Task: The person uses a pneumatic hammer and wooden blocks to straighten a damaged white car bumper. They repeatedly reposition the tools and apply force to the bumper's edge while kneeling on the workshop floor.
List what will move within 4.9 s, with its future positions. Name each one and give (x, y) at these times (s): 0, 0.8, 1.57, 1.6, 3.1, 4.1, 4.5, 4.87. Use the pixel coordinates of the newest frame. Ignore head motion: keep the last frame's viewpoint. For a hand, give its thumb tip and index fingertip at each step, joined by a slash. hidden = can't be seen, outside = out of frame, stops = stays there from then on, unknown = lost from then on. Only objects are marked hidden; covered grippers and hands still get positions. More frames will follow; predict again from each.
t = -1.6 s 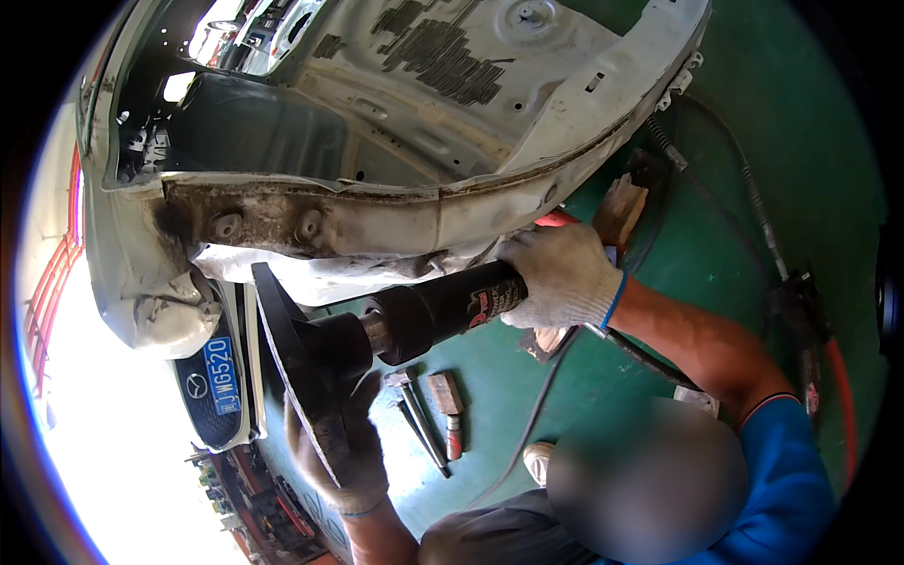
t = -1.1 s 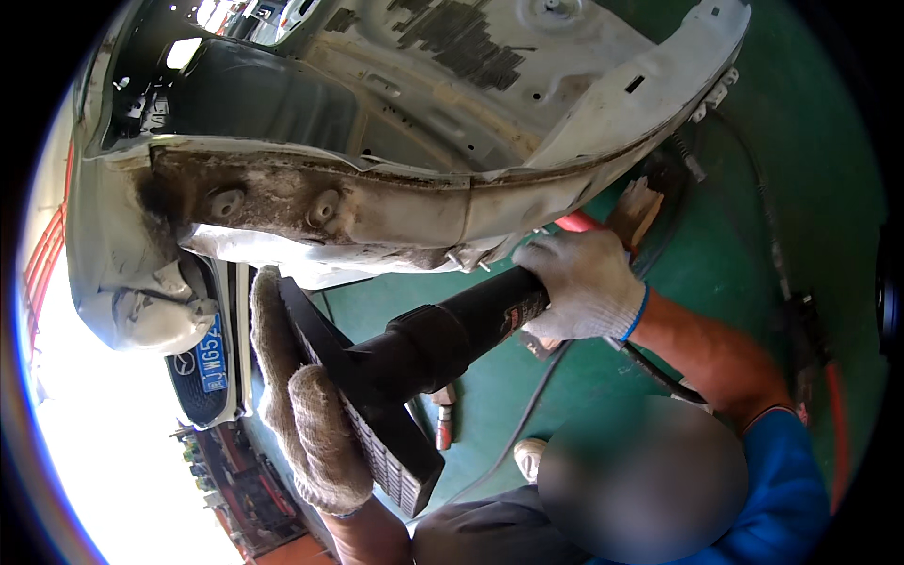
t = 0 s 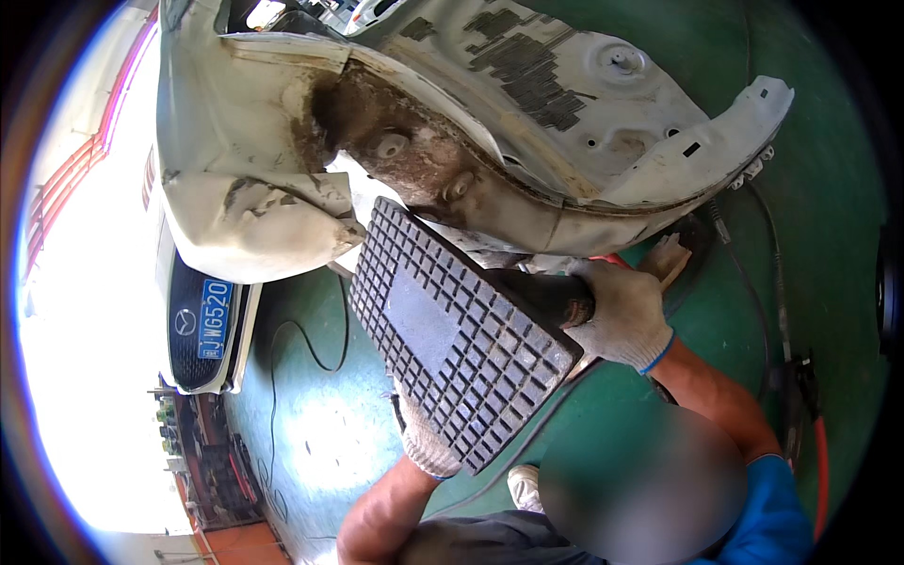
black hydraulic ram with gridded plate: (473, 322) (571, 264) (522, 305) (525, 302) (466, 317) (458, 311) (447, 315) (460, 324)
short brown wooden block: (449, 399) (449, 399) (367, 371) (352, 370) (367, 297) (383, 291) (360, 293) (392, 278)
left hand: (450, 361)/(456, 333) (417, 368)/(399, 333) (392, 400)/(362, 354) (374, 408)/(348, 351) (395, 386)/(316, 297) (366, 397)/(310, 314) (325, 409)/(271, 304) (421, 417)/(328, 227)
right hand: (559, 316)/(572, 282) (549, 318)/(552, 261) (540, 315)/(547, 280) (543, 314)/(550, 280) (525, 317)/(544, 288) (525, 316)/(546, 288) (525, 319)/(543, 287) (523, 324)/(538, 279)

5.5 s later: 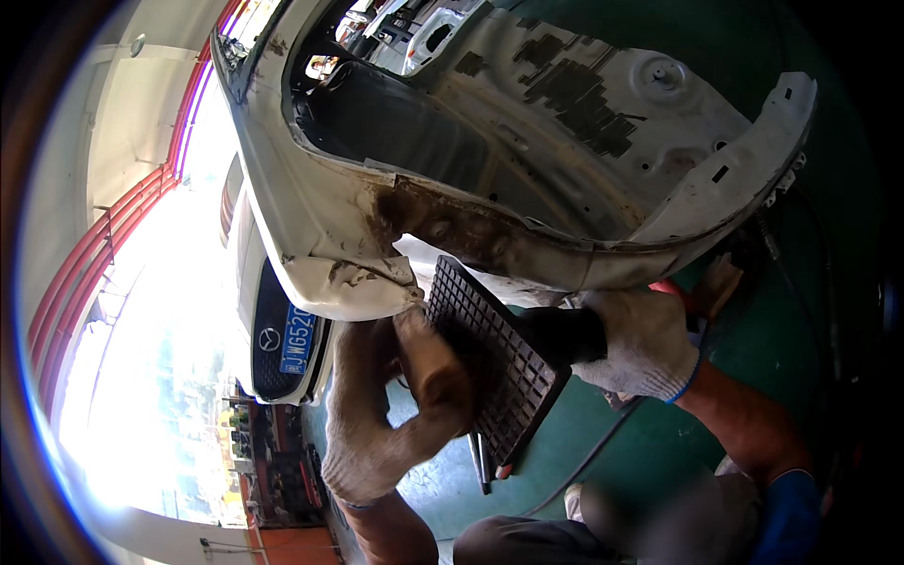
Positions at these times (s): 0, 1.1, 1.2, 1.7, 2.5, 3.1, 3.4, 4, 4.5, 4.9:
black hydraulic ram with gridded plate: (520, 346) (514, 348) (509, 349) (509, 348) (534, 355) (535, 334) (558, 328) (570, 348) (567, 353) (579, 344)
short brown wooden block: (431, 364) (450, 364) (452, 349) (447, 323) (449, 307) stops
left hand: (455, 417)/(383, 297) (466, 461)/(407, 336) (463, 433)/(401, 331) (454, 373)/(394, 315) (564, 373)/(563, 346) (537, 364)/(534, 336) (568, 338)/(553, 318) (570, 345)/(565, 326) (571, 367)/(571, 356) (589, 362)/(592, 348)
right hand: (577, 345)/(593, 315) (579, 346)/(592, 317) (579, 343)/(593, 315) (572, 347)/(588, 313) (564, 350)/(582, 295) (734, 268)/(735, 232) (859, 286)/(859, 272) (856, 359)/(857, 371) (862, 365)/(860, 372) (866, 364)/(866, 364)

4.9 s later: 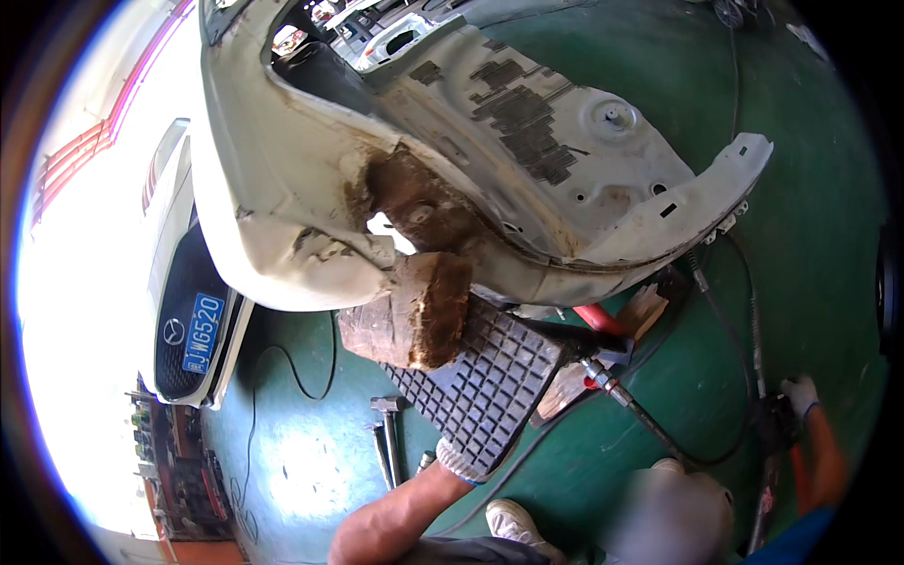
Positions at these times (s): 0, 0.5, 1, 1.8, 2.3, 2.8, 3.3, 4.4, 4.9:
black hydraulic ram with gridded plate: (501, 364) (519, 368) (501, 376) (484, 358) (535, 328) (528, 323) (515, 328) (491, 339) (442, 348)
hydraulic hand pump with red handle: (777, 452) (770, 462) (769, 458) (765, 442) (767, 432) (765, 433) (763, 440) (776, 387) (776, 387)
left hand: (512, 382)/(514, 369) (526, 415)/(520, 370) (530, 380)/(511, 350) (525, 369)/(523, 338) (545, 368)/(527, 333) (545, 364)/(531, 328) (540, 364)/(534, 332) (535, 341)/(498, 323) (518, 350)/(483, 335)
right hand: (778, 382)/(778, 383) (800, 488)/(800, 488) (768, 507)/(775, 497) (774, 514)/(774, 504) (779, 513)/(778, 508) (773, 515)/(773, 513) (778, 521)/(776, 518) (668, 385)/(674, 330) (600, 357)/(596, 338)

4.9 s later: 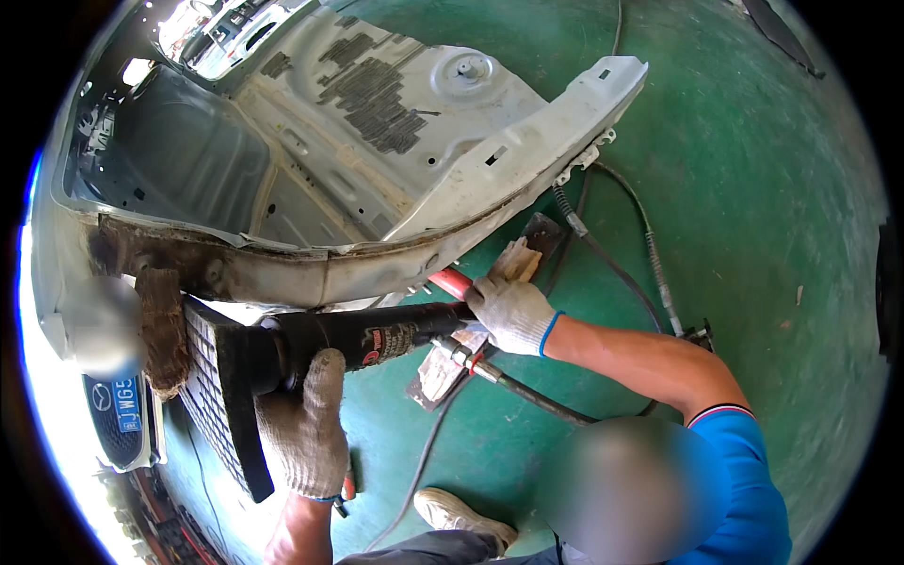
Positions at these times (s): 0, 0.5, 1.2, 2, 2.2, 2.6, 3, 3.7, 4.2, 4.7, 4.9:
black hydraulic ram with gridded plate: (294, 350) (300, 339) (295, 356) (357, 333) (349, 325) (347, 350) (356, 360) (337, 335) (307, 339) (284, 349) (324, 338)
short brown wooden block: (162, 332) (162, 332) (162, 332) (162, 332) (162, 332) (177, 356) (180, 354) (168, 333) stops
hydraulic hand pump with red handle: (699, 342) (699, 342) (699, 342) (699, 342) (699, 342) (699, 342) (699, 342) (699, 342) (710, 404) (704, 396) (714, 395)
left hand: (333, 352)/(307, 337) (341, 356)/(301, 321) (348, 361)/(317, 324) (368, 377)/(365, 345) (379, 368)/(369, 337) (383, 355)/(364, 311) (378, 362)/(368, 310) (357, 369)/(348, 345) (347, 352)/(308, 312) (335, 364)/(312, 336) (356, 353)/(322, 317)
right hand: (489, 320)/(479, 300) (497, 310)/(482, 299) (493, 302)/(465, 298) (491, 299)/(469, 288) (489, 290)/(454, 235) (213, 371)/(146, 306) (223, 382)/(157, 306) (683, 295)/(686, 242) (731, 458)/(730, 448) (723, 455)/(724, 446) (746, 458)/(742, 458)

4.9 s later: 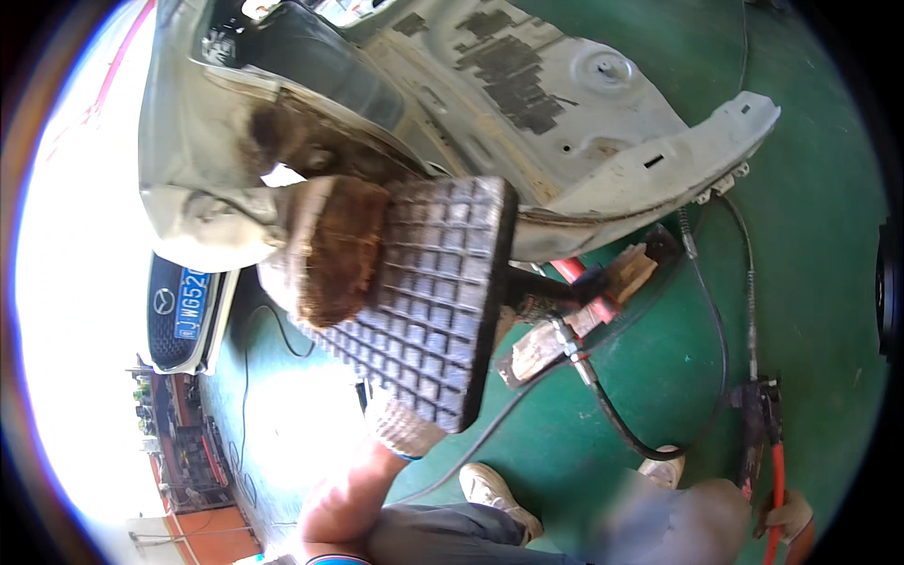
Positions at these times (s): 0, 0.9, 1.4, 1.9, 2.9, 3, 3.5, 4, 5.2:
black hydraulic ram with gridded plate: (455, 297) (461, 283) (455, 304) (461, 272) (452, 283) (476, 273) (470, 270) (443, 281) (451, 279)
hydraulic hand pump with red handle: (761, 445) (757, 439) (754, 457) (750, 457) (765, 475) (757, 458) (757, 459) (764, 472) (752, 461)
left hand: (486, 317)/(455, 276) (486, 318)/(470, 284) (489, 316)/(467, 287) (490, 283)/(459, 262) (486, 290)/(460, 275) (502, 287)/(474, 269) (505, 290)/(479, 271) (481, 292)/(461, 277) (486, 287)/(456, 273)
right hand: (769, 515)/(765, 514) (745, 495)/(750, 491) (746, 497)/(752, 505) (733, 502)/(741, 500) outside/(767, 552) (726, 563)/(737, 546) outside/(737, 560) outside outside/(727, 563)

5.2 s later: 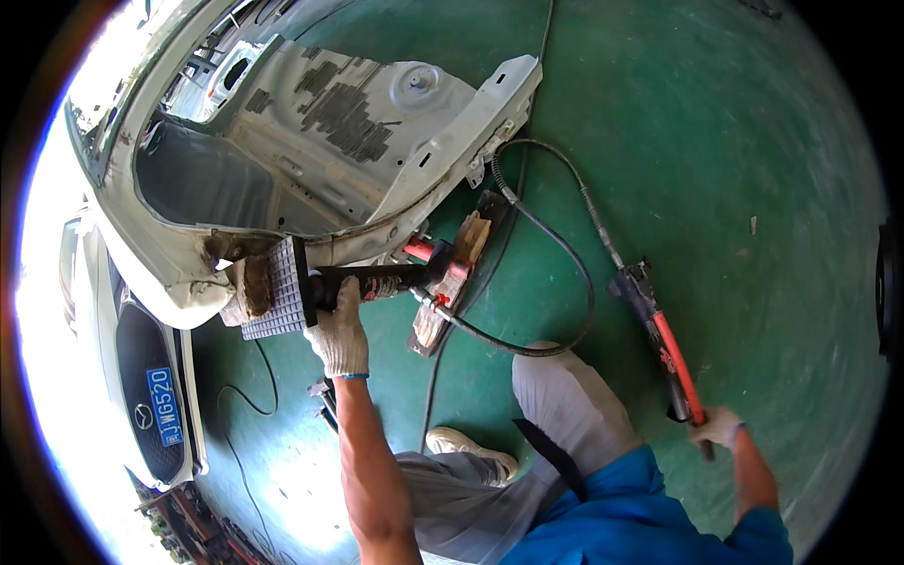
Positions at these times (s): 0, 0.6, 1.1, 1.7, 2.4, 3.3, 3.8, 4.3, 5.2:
black hydraulic ram with gridded plate: (328, 285) (320, 287) (318, 293) (316, 292) (318, 289) (316, 290) (314, 292) (315, 291) (316, 299)
right hand: (691, 433)/(697, 426) (672, 434)/(681, 430) (693, 448)/(701, 429) (696, 441)/(702, 442) (689, 441)/(690, 435) (707, 446)/(704, 437) (701, 440)/(698, 435) (693, 448)/(693, 443) (513, 237)/(514, 249)

